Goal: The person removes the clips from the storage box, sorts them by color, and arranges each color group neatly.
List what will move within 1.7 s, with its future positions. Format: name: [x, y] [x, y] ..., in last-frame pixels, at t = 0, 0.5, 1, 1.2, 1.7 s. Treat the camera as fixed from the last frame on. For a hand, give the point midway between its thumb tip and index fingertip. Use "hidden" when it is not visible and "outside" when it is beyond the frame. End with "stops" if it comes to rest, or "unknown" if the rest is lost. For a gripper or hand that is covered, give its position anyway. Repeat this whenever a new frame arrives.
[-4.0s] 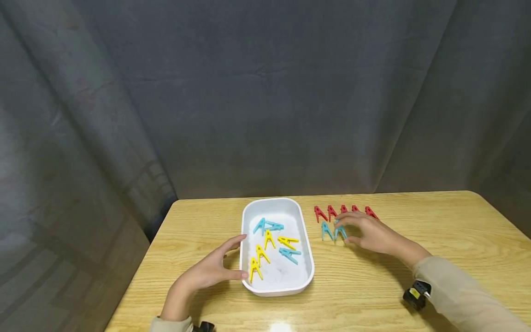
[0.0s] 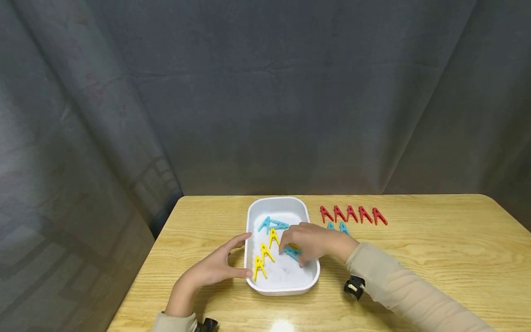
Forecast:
right hand: [292, 263] [293, 262] [292, 261] [292, 258] [295, 249]

